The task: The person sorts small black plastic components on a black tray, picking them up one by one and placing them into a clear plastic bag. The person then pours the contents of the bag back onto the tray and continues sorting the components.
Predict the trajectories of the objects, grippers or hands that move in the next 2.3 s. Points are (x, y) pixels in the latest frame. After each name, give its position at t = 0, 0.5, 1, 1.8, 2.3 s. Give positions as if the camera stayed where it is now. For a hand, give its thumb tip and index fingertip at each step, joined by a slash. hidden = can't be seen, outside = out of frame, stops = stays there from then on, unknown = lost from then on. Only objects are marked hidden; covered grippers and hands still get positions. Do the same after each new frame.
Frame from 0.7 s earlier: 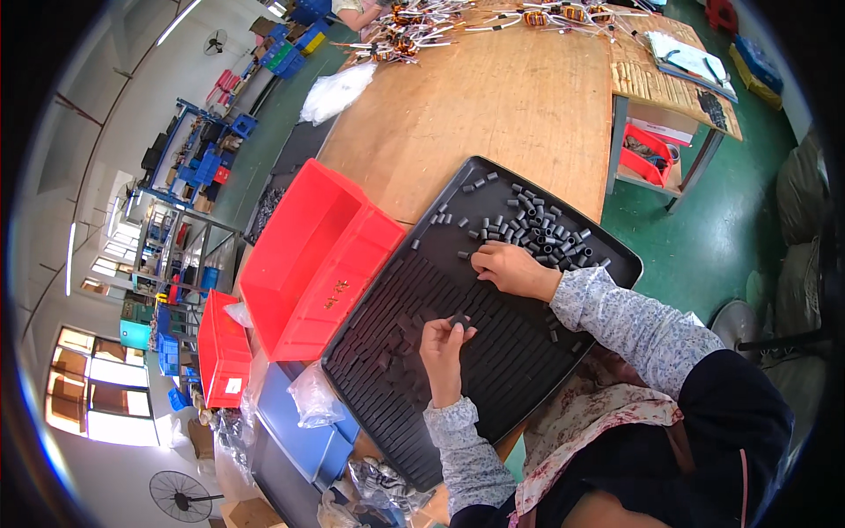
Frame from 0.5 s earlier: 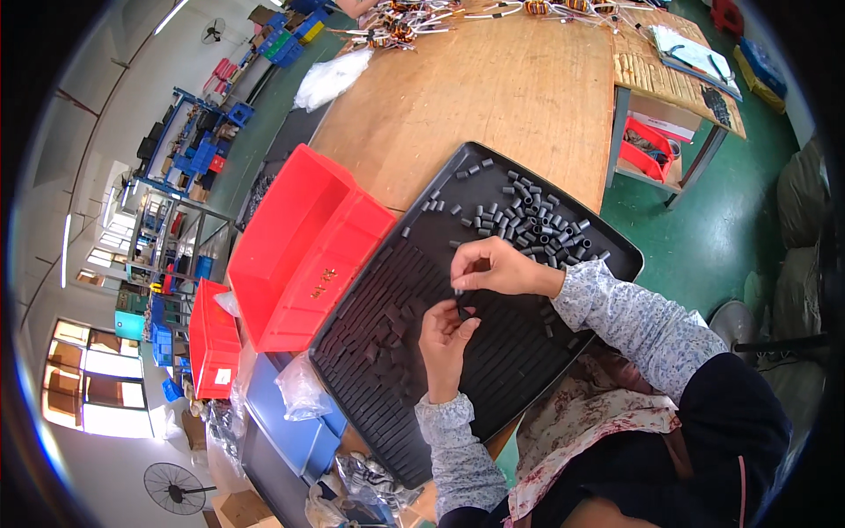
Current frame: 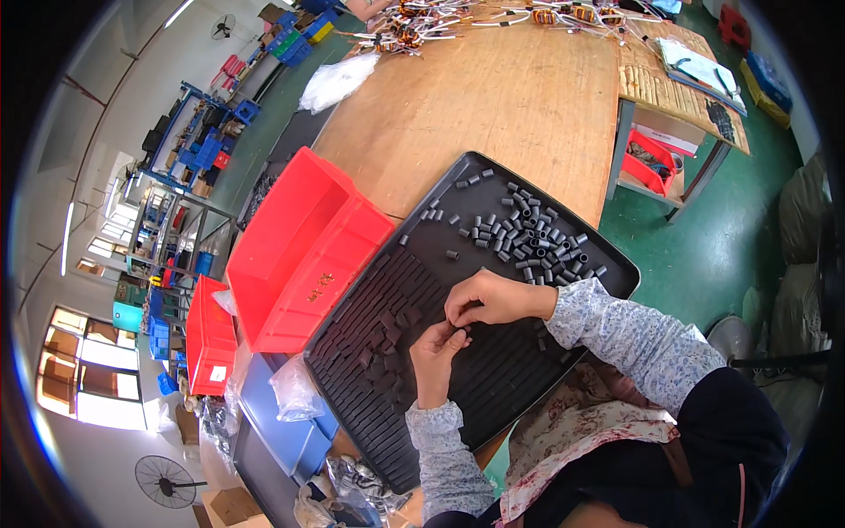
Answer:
black plastic sleeve: (461, 330) (442, 321) (457, 334) (454, 337) (435, 345)
left hand: (462, 330)/(460, 321) (438, 321)/(443, 323) (463, 336)/(457, 333) (443, 335)/(447, 328) (407, 337)/(399, 332)
right hand: (462, 324)/(460, 319) (450, 270)/(450, 267) (454, 257)/(444, 250) (448, 326)/(445, 322) (448, 267)/(447, 262)

